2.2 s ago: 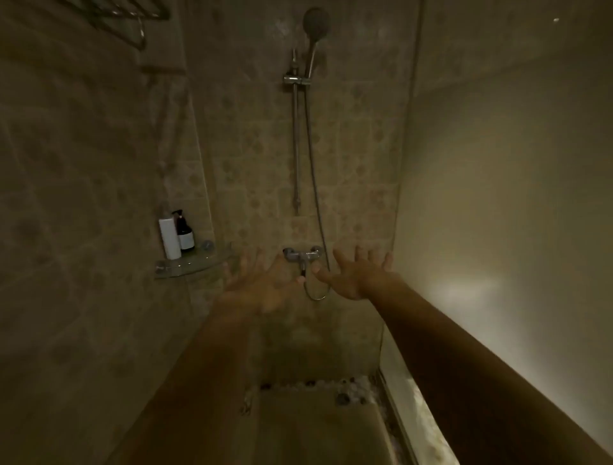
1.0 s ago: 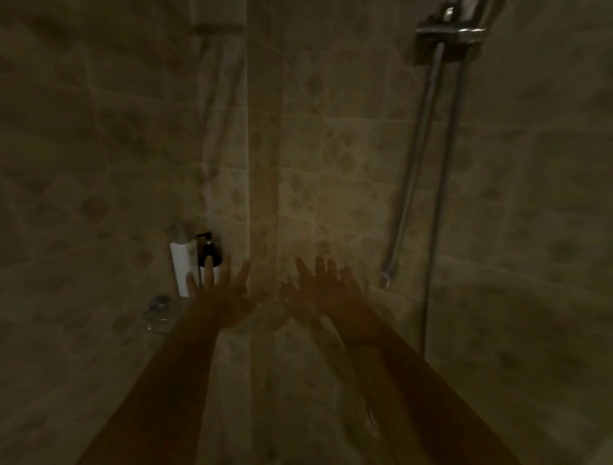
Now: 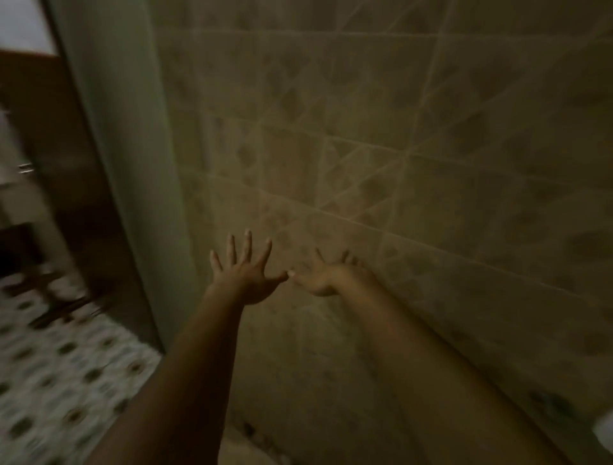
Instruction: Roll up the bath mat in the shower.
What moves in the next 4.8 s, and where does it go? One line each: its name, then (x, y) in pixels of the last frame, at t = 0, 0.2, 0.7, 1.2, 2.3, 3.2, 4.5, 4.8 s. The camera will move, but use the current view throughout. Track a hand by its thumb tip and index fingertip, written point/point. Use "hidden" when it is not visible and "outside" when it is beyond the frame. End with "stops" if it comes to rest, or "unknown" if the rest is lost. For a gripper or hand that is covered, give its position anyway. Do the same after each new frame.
left hand: (293, 269)/(270, 236) (210, 280)/(178, 255) outside outside outside outside outside outside
right hand: (288, 271)/(308, 249) (210, 278)/(229, 247) (26, 434)/(49, 388) outside outside outside outside outside

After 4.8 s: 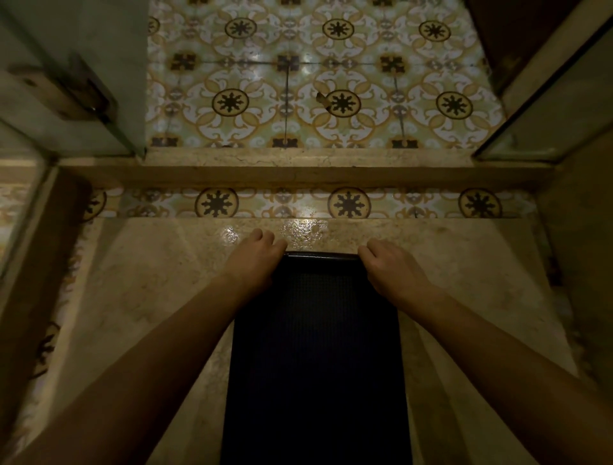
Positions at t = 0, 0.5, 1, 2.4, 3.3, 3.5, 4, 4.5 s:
black bath mat: (318, 360) (317, 363) (317, 370) (317, 384) (316, 391) (316, 392) (316, 396) (316, 401)
left hand: (271, 268)/(279, 247) (268, 271)/(274, 256) (273, 267)/(280, 254) (264, 284)/(281, 273) (261, 299)/(274, 288) (261, 298)/(272, 290) (263, 314)/(271, 302) (267, 321)/(268, 312)
right hand: (384, 273)/(373, 264) (382, 281)/(374, 271) (379, 279)/(369, 269) (377, 290)/(371, 280) (378, 306)/(371, 291) (379, 307)/(373, 294) (377, 320)/(370, 304) (379, 330)/(365, 307)

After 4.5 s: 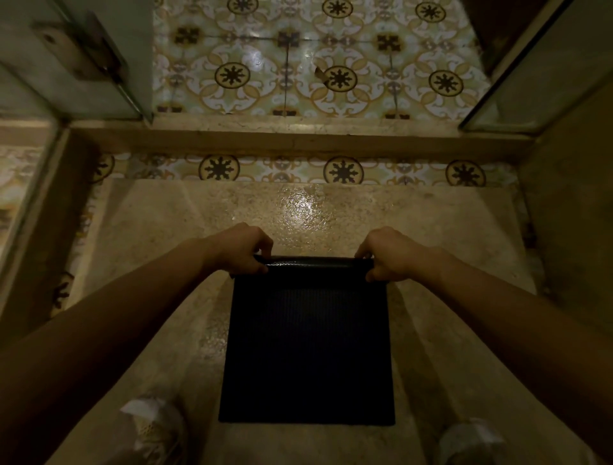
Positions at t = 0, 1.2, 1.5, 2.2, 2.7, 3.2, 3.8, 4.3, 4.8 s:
black bath mat: (308, 337) (312, 317) (315, 302) (314, 305) (314, 310) (314, 311) (315, 313) (315, 278) (316, 270)
left hand: (265, 267)/(266, 260) (267, 261)/(271, 246) (271, 252)/(273, 235) (267, 259)/(271, 244) (264, 277)/(272, 258) (260, 275)/(271, 263) (261, 298)/(272, 269) (266, 262)/(277, 240) (265, 257)/(277, 234)
right hand: (367, 277)/(355, 259) (368, 260)/(361, 243) (369, 252)/(363, 233) (370, 260)/(364, 240) (372, 274)/(364, 255) (372, 278)/(361, 255) (372, 290)/(365, 266) (372, 261)/(364, 239) (377, 248)/(367, 236)

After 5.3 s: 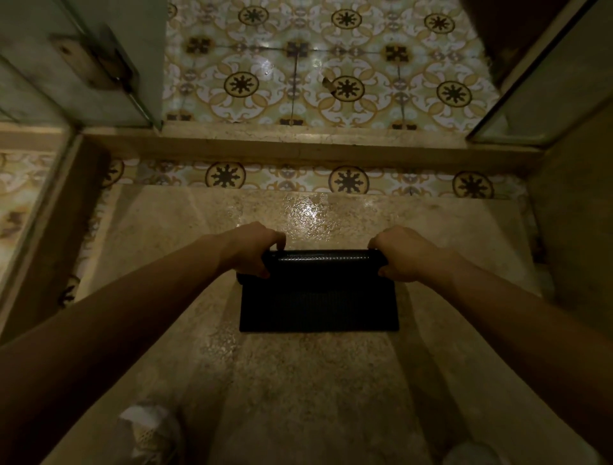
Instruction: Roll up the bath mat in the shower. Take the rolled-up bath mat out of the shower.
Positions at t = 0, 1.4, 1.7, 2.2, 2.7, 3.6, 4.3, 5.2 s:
black bath mat: (318, 284) (319, 295) (319, 297) (320, 311) (325, 346) (332, 307) hidden hidden
left hand: (266, 274)/(281, 248) (260, 288)/(273, 270) (259, 286)/(270, 274) (263, 327)/(277, 290) (272, 367)/(281, 325) (251, 311)/(274, 270) unknown
right hand: (381, 272)/(377, 256) (386, 286)/(366, 267) (383, 291)/(372, 271) (384, 332)/(370, 290) (380, 367)/(370, 322) (404, 348)/(402, 310) unknown

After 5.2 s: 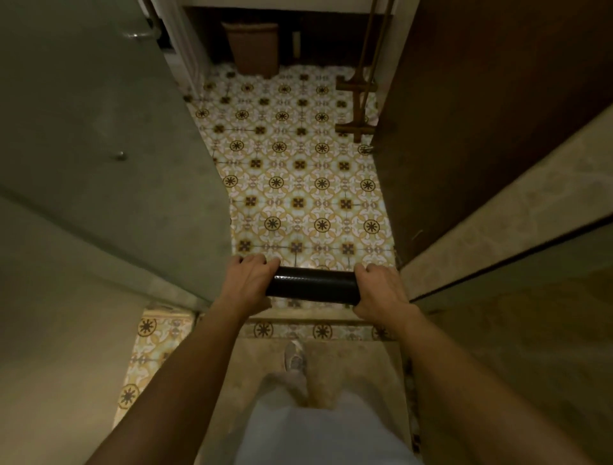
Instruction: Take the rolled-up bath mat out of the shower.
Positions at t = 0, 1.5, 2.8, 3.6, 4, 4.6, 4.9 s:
black bath mat: (314, 285) (284, 68) outside outside outside outside outside
left hand: (267, 298)/(276, 268) (254, 84)/(256, 67) outside outside outside outside outside
right hand: (357, 306)/(358, 279) (314, 72)/(311, 56) outside outside outside outside outside

